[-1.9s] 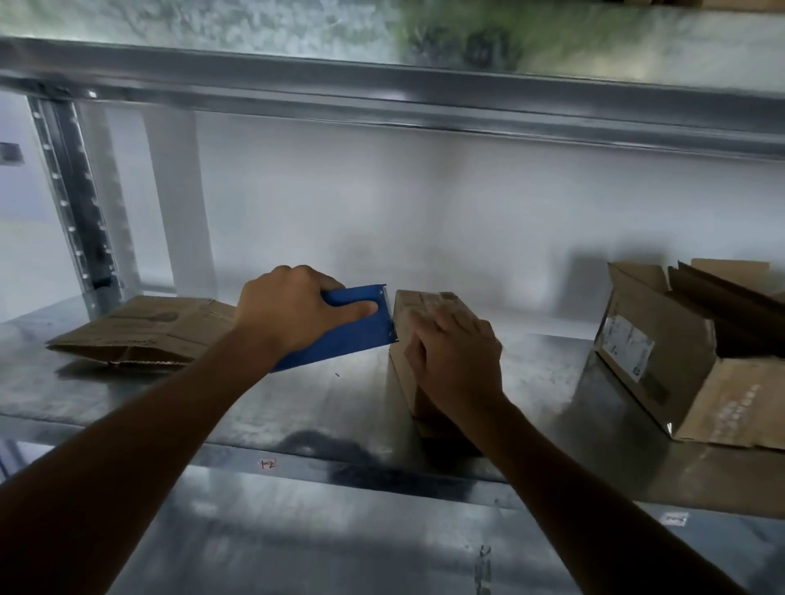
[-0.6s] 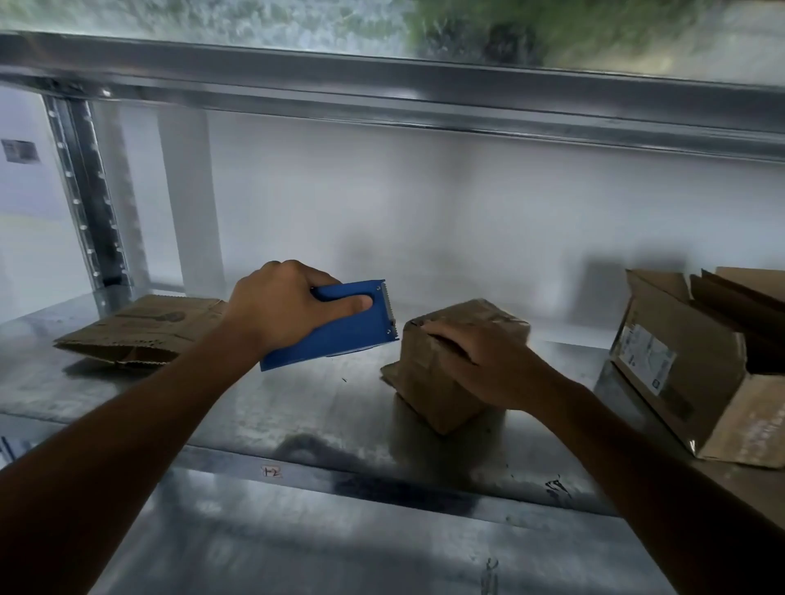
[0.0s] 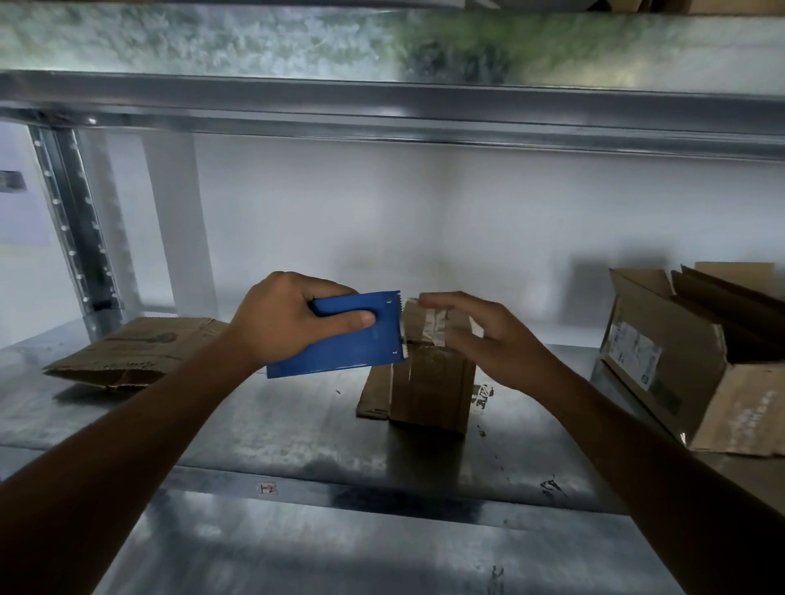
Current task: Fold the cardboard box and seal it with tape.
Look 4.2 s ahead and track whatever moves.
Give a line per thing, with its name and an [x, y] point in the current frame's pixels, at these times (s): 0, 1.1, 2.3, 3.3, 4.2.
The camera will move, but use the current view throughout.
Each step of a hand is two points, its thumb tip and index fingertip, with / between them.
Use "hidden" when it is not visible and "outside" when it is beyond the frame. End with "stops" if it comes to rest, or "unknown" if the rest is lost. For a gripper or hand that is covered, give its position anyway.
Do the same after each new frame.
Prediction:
blue tape dispenser: [337, 335] [346, 331] [292, 323] [310, 340] [316, 336]
small plain cardboard box: [430, 368] [433, 371] [433, 371] [433, 371] [421, 349]
left hand: [374, 309]/[371, 300] [354, 311]/[363, 269] [321, 306]/[325, 275] [356, 310]/[341, 327] [357, 308]/[350, 322]
right hand: [443, 331]/[419, 299] [402, 325]/[395, 319] [476, 285]/[475, 302] [481, 341]/[486, 364] [430, 309]/[424, 281]

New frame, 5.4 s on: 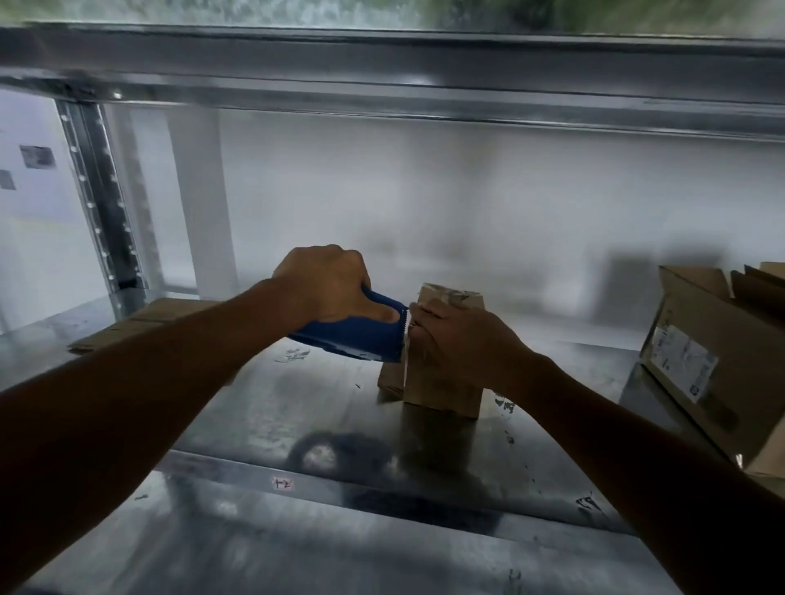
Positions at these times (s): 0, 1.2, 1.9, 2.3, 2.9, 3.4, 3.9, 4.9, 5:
blue tape dispenser: [351, 330] [316, 349] [296, 361] stops
small plain cardboard box: [443, 356] [426, 381] [441, 357] [452, 310] [471, 331] [458, 357] [551, 363] [663, 379] [645, 363]
left hand: [398, 309]/[361, 298] [327, 340]/[296, 324] [487, 350]/[453, 330] [391, 293]/[399, 285] [457, 310]/[433, 295] [426, 330]/[424, 320] [553, 341]/[521, 314] [704, 324]/[652, 303] [675, 318]/[634, 280]
right hand: [428, 342]/[416, 311] [395, 313]/[394, 287] [551, 342]/[489, 343] [542, 341]/[531, 348] [523, 333]/[513, 315] [502, 344]/[495, 330] [658, 352]/[683, 314] outside [776, 335]/[766, 292]

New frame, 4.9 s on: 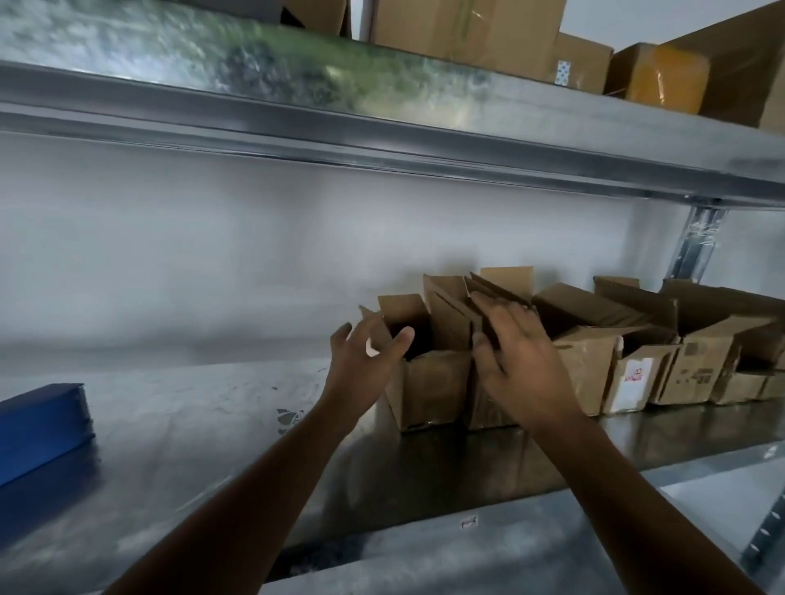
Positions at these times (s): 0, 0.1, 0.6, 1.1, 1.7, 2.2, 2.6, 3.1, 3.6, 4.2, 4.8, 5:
cardboard box with printed logo: outside outside outside outside outside outside outside [179, 355] [189, 369] [176, 376] [170, 409] [153, 415]
left hand: [411, 325]/[389, 312] [390, 323]/[367, 295] outside outside outside outside outside [105, 331]/[138, 307] [145, 366]/[123, 330] [145, 378]/[137, 343] [143, 329]/[143, 331] [134, 340]/[130, 342]
right hand: [480, 334]/[479, 294] [441, 327]/[440, 294] outside/[2, 369] outside outside outside [25, 336]/[56, 254] [204, 372]/[219, 316] [212, 362]/[240, 322] [231, 360]/[225, 345] [196, 338]/[190, 332] [166, 362]/[175, 341]

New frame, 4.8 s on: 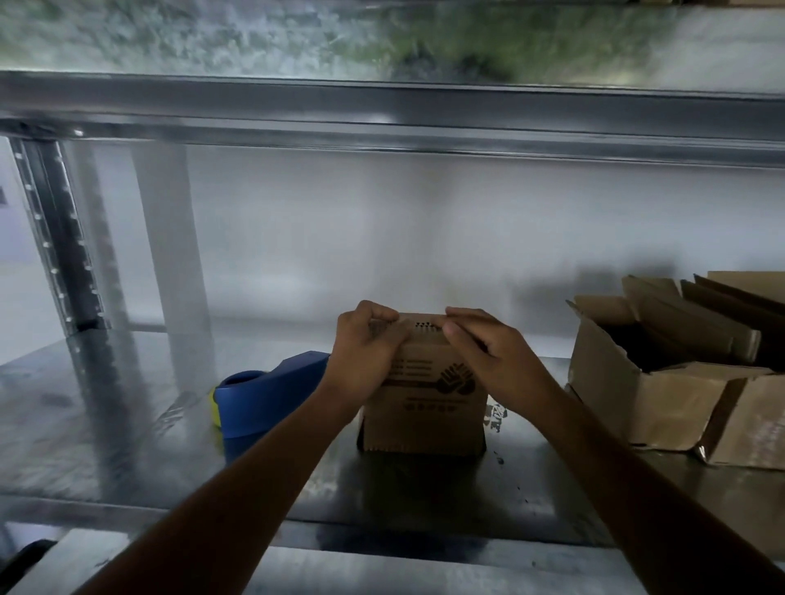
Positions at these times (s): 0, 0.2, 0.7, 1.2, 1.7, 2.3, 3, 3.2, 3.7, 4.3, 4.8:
blue tape dispenser: [266, 396] [266, 396] [266, 396] [295, 384] [271, 327] [362, 331] [364, 332] [366, 332] [327, 327] [282, 325] [301, 337]
cardboard box with printed logo: [423, 384] [410, 387] [402, 398] stops
left hand: [403, 311]/[399, 314] [393, 320]/[387, 322] [375, 342]/[381, 344] [319, 380]/[286, 364] [291, 325]/[260, 325] [374, 341]/[355, 316] [372, 346]/[362, 315] [375, 347]/[364, 314] [350, 327]/[324, 308] [328, 306]/[298, 322] [350, 311]/[319, 331]
right hand: [447, 324]/[433, 318] [425, 342]/[418, 325] [416, 364]/[404, 345] [415, 358]/[404, 349] [412, 359]/[400, 350] [425, 324]/[412, 305] [417, 333]/[408, 324] [417, 333]/[411, 318] [419, 333]/[414, 334] [426, 322]/[429, 342] [441, 312]/[443, 328]

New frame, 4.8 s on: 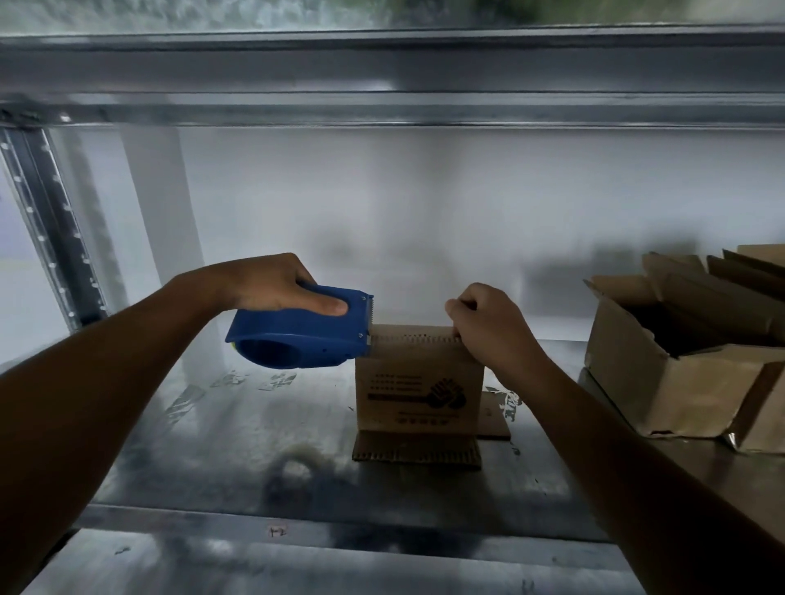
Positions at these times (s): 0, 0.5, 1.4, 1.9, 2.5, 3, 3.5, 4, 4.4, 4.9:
blue tape dispenser: [303, 329] [309, 333] [306, 338] [306, 337] [306, 336] [305, 314] [290, 339] [280, 362] [275, 362] [256, 348]
left hand: [353, 301]/[322, 322] [359, 302]/[324, 325] [350, 302]/[315, 330] [355, 303]/[321, 327] [350, 301]/[320, 329] [354, 281]/[319, 305] [336, 303]/[298, 330] [324, 329]/[291, 350] [336, 324]/[281, 340] [306, 320]/[249, 339]
right hand: [450, 299]/[453, 315] [456, 314]/[462, 329] [470, 326]/[476, 331] [466, 323]/[473, 334] [409, 304]/[396, 277] [399, 335]/[395, 309] [393, 339]/[385, 313] [397, 336]/[386, 310] [394, 335]/[382, 312] [374, 333]/[373, 341]

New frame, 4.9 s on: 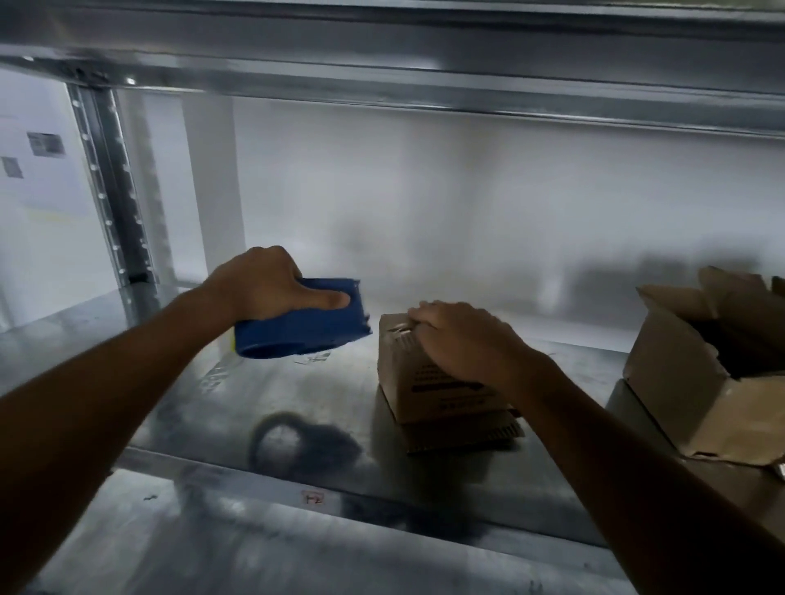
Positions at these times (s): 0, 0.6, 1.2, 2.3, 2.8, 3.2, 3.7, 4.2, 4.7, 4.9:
blue tape dispenser: [302, 321] [276, 325] [311, 325] [339, 338] [340, 349] [344, 355] [340, 347] [343, 344] [338, 344] [332, 339]
cardboard box with printed logo: [443, 380] [410, 382] [420, 381] stops
left hand: [354, 300]/[293, 312] [310, 297]/[253, 320] [343, 310]/[303, 316] [353, 340]/[342, 313] [349, 340]/[357, 312] [350, 354]/[368, 305] [337, 338]/[357, 300] [342, 327]/[362, 297] [334, 329]/[354, 299] [328, 332]/[345, 297]
right hand: [418, 320]/[413, 328] [413, 350]/[390, 323] [445, 292]/[427, 281] [406, 324]/[388, 310] [402, 343]/[394, 335] [398, 339]/[380, 326] [401, 335]/[384, 334] [401, 341]/[387, 329] [406, 327]/[402, 331] [419, 319]/[410, 318]

